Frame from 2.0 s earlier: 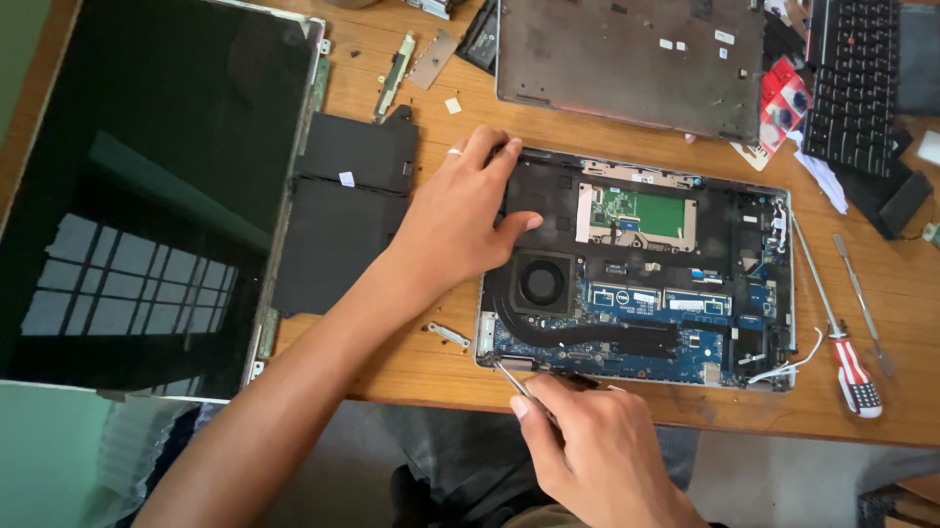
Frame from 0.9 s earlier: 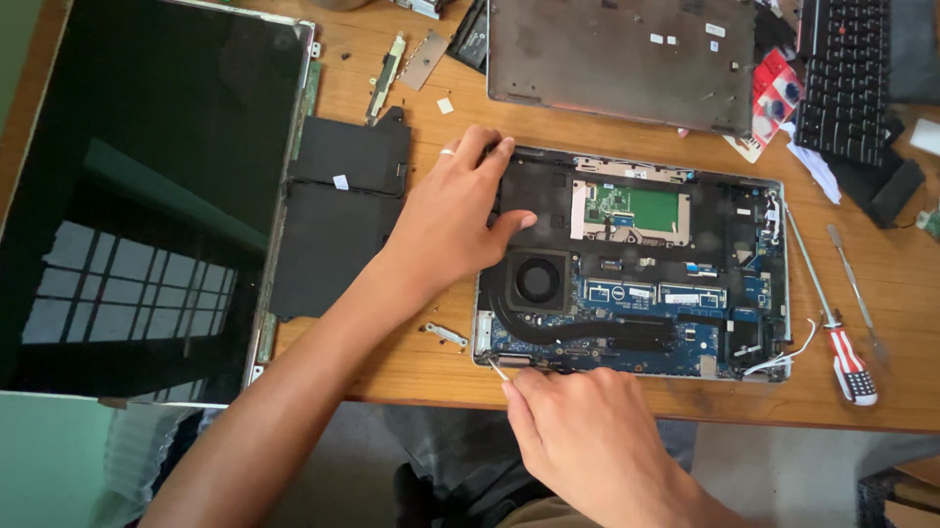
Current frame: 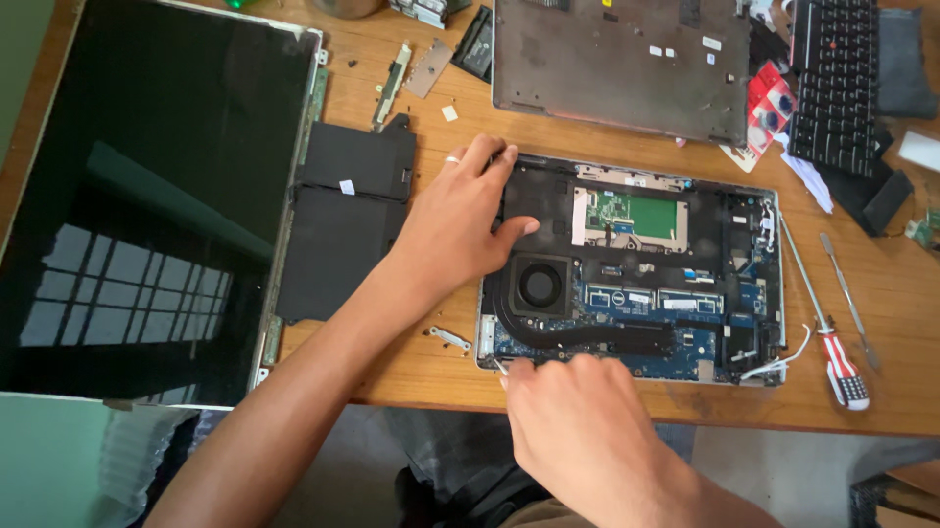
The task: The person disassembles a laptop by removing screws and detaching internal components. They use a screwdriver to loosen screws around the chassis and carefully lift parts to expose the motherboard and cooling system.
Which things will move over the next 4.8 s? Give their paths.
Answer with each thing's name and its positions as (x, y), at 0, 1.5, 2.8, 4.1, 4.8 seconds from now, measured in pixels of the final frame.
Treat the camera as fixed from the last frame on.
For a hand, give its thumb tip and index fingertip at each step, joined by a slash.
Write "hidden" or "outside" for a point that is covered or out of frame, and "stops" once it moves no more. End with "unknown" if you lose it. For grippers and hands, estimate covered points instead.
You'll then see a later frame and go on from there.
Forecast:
opened laptop with exposed motherboard: (632, 271) (632, 271) (632, 271) (627, 290) (591, 339)
metal tweezers: (502, 370) (497, 379) (880, 291) hidden (831, 279)
left hand: (530, 229)/(512, 146) (528, 230)/(511, 149) (522, 189)/(508, 129) (489, 329)/(496, 281) (422, 360)/(417, 302)
right hand: (519, 396)/(534, 400) (510, 408)/(520, 396) (865, 296)/(854, 314) (839, 341)/(808, 313) (769, 390)/(775, 377)

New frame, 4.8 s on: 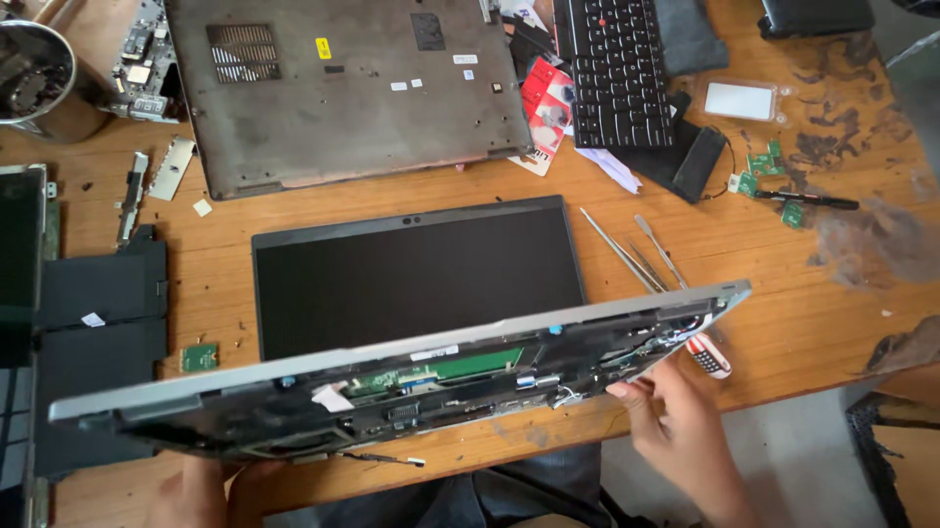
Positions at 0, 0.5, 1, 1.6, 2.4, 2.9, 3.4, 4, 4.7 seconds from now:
opened laptop with exposed motherboard: (426, 378) (425, 351) (411, 383) (455, 362) (450, 331) (441, 331) (443, 355) (426, 357) (452, 334)
left hand: (259, 452)/(233, 396) (269, 453)/(244, 417) (243, 457)/(219, 403) (224, 477)/(232, 440) (223, 449)/(225, 433) (228, 449)/(231, 420) (227, 470)/(233, 420) (237, 467)/(241, 454) (213, 462)/(234, 395)
right hand: (615, 380)/(620, 363) (614, 380)/(629, 367) (606, 391)/(623, 362) (595, 380)/(599, 361) (587, 384)/(596, 343) (591, 374)/(603, 347) (597, 374)/(605, 342) (597, 372)/(611, 368) (589, 377)/(602, 334)

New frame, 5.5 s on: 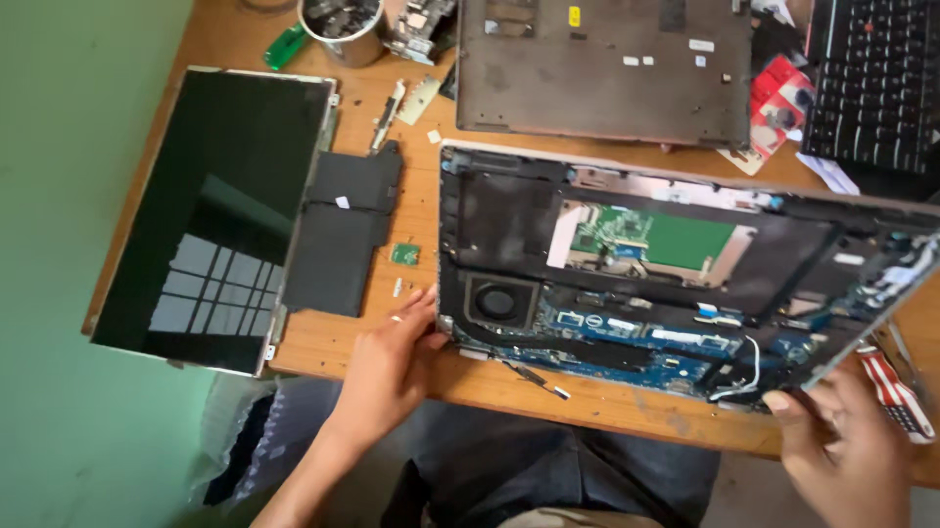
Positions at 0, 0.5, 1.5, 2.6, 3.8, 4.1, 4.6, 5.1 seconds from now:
opened laptop with exposed motherboard: (639, 276) (650, 279) (613, 298) (638, 288) (638, 271) (631, 292) (607, 294) (607, 294)
metal tweezers: (883, 290) (883, 290) (883, 290) (883, 290) (883, 290) (883, 290) (883, 290) (917, 277)
left hand: (433, 339)/(446, 306) (436, 343)/(432, 334) (452, 336)/(468, 316) (446, 327)/(445, 327) (445, 332)/(441, 329) (444, 339)/(440, 325) (452, 344)/(440, 309) (472, 385)/(447, 323)
right hand: (778, 398)/(803, 362) (798, 401)/(808, 375) (824, 421)/(836, 378) (802, 389)/(801, 359) (795, 368)/(810, 355) (791, 376)/(809, 366) outside (883, 325)/(923, 323)

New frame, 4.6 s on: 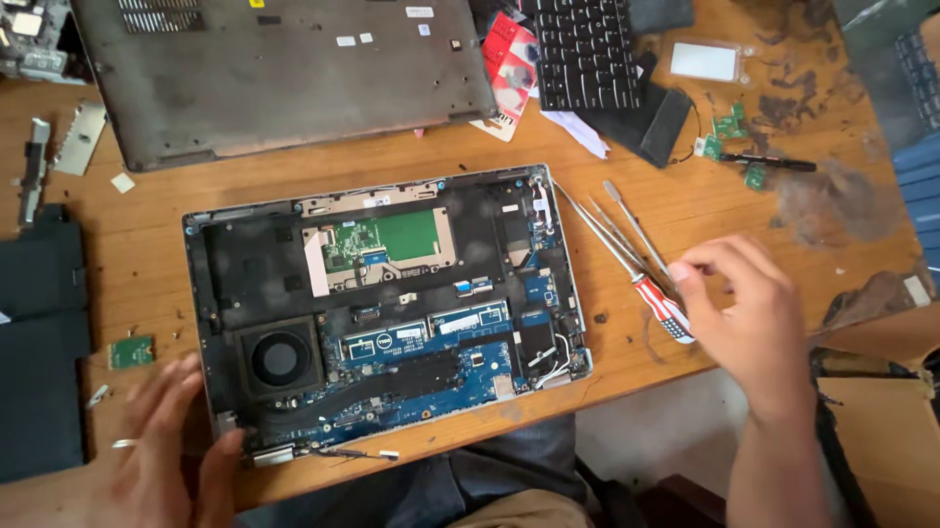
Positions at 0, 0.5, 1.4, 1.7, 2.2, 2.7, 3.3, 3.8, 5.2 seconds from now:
metal tweezers: (623, 239) (618, 214) (629, 208) (665, 181) (637, 206) (630, 203) (623, 209) hidden (326, 511)
left hand: (237, 425)/(205, 390) (291, 451)/(232, 396) (244, 412)/(240, 379) (238, 415)/(237, 387) (273, 431)/(239, 403) (269, 433)/(239, 408) (274, 439)/(235, 410) (212, 461)/(199, 421) (222, 457)/(200, 445)
right hand: (684, 258)/(690, 255) (614, 254)/(636, 243) (630, 220)/(648, 218) (668, 194)/(665, 193) (633, 198)/(655, 209) (630, 193)/(652, 206) (626, 198)/(651, 210) (634, 222)/(609, 226) outside

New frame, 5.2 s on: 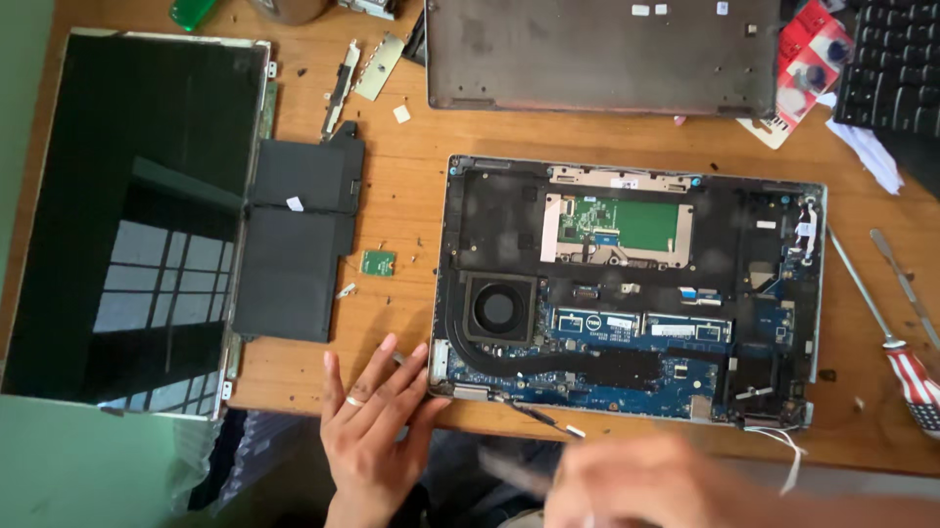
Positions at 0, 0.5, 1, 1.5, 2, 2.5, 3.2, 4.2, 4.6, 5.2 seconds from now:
metal tweezers: (521, 474) (497, 478) (489, 467) (483, 458) (485, 446) (486, 440) (481, 427) (484, 450) (931, 416) outside
left hand: (439, 390)/(427, 373) (438, 392)/(427, 371) (445, 398)/(433, 380) (449, 401)/(435, 384) (447, 404)/(433, 385) (449, 402)/(435, 386) (449, 401)/(436, 387) (449, 401)/(432, 387) (452, 410)/(450, 396) (421, 403)/(423, 382)
right hand: (580, 519)/(562, 515) outside unknown

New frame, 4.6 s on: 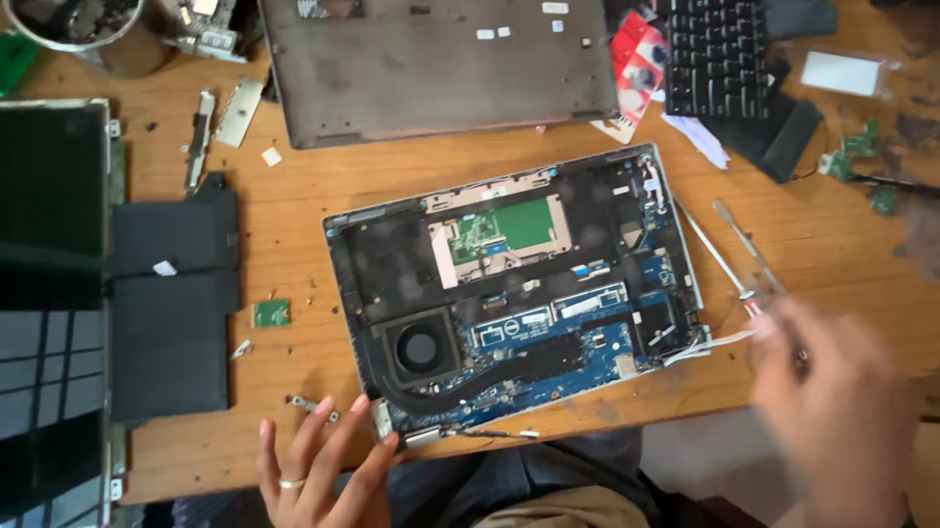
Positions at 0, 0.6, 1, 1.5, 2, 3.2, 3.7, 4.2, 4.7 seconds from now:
metal tweezers: (793, 349) (827, 259) (828, 257) (810, 277) stops
screwdriver with American flag handle: (745, 293) (745, 293) (745, 293) (745, 293) (745, 293) (878, 366) (436, 500) (422, 496) (407, 497)
left hand: (397, 446)/(391, 434) (365, 447)/(362, 425) (359, 450)/(360, 421) (365, 445)/(362, 416) (354, 442)/(360, 412) (368, 432)/(358, 414) stops
right hand: (759, 332)/(774, 316) (831, 272)/(851, 264) (844, 268)/(860, 262) (795, 265)/(800, 265) (803, 256)/(812, 256) (769, 344)/(771, 340) (483, 517)/(493, 519) (438, 520)/(476, 524) outside

